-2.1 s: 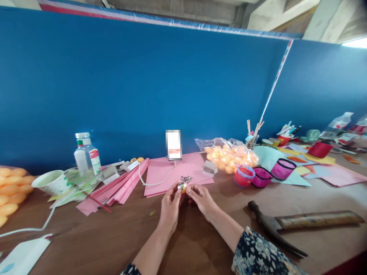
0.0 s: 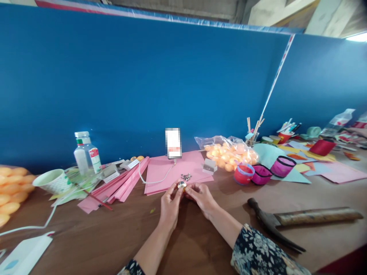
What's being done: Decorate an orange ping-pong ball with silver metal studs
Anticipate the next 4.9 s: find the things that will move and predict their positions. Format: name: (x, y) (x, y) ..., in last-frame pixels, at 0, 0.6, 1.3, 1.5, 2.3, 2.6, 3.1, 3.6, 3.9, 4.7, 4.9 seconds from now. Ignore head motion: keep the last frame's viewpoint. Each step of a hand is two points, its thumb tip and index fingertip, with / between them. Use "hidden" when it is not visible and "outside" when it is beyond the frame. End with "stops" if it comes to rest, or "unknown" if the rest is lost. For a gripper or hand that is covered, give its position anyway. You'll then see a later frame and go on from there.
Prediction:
right hand: (186, 187)/(186, 191) (187, 187)/(186, 190) (186, 187)/(187, 190) (187, 187)/(187, 189) (188, 188)/(186, 185) (191, 188)/(184, 186) (190, 190)/(182, 185) (188, 188)/(186, 181) stops

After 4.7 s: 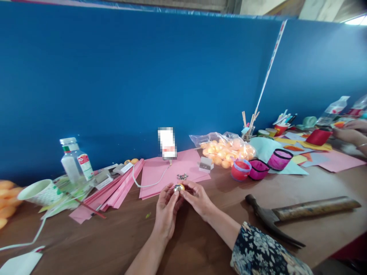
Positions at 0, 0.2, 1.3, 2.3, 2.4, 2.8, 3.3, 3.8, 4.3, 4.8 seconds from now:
right hand: (182, 191)/(179, 182) (182, 192)/(179, 183) (185, 192)/(182, 186) (185, 193)/(183, 187) (185, 192)/(182, 186) (186, 193)/(183, 187) (185, 190)/(184, 187) (187, 187)/(183, 187) (188, 184)/(184, 182) (186, 191)/(181, 182)

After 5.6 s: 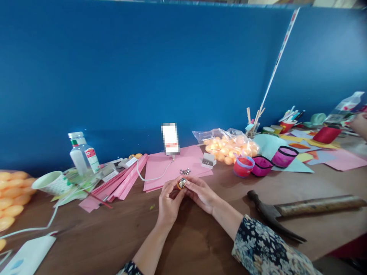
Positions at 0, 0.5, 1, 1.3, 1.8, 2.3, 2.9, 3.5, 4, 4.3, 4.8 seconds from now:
left hand: (184, 190)/(180, 177) (184, 190)/(179, 177) (179, 187)/(177, 176) (177, 185)/(177, 177) (178, 186)/(178, 178) (183, 188)/(177, 175) (183, 188)/(178, 176) (181, 187)/(177, 176) (183, 189)/(178, 176) (183, 189)/(179, 177) (179, 188)/(179, 179)

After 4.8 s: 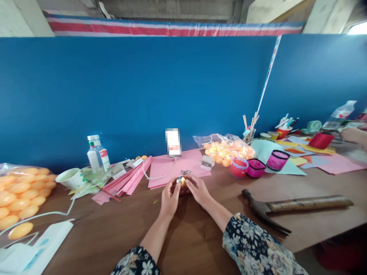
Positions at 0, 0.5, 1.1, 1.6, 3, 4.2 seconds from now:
right hand: (186, 181)/(183, 177) (186, 182)/(183, 176) (185, 182)/(184, 176) (186, 182)/(183, 176) (184, 187)/(182, 177) (183, 188)/(183, 178)

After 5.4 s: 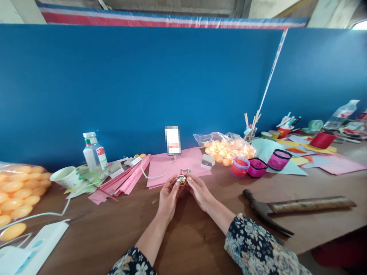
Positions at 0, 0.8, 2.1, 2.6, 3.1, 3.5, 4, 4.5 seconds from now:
orange ping-pong ball with silver studs: (181, 180) (181, 181) (174, 179) stops
left hand: (179, 183)/(178, 175) (179, 184)/(180, 177) (173, 179)/(172, 172) stops
right hand: (189, 178)/(183, 173) (185, 182)/(181, 176) (196, 168)/(193, 166) (187, 174)/(185, 175) (192, 175)/(191, 175) (193, 172)/(191, 174) (186, 174)/(185, 177) (186, 171)/(185, 173)

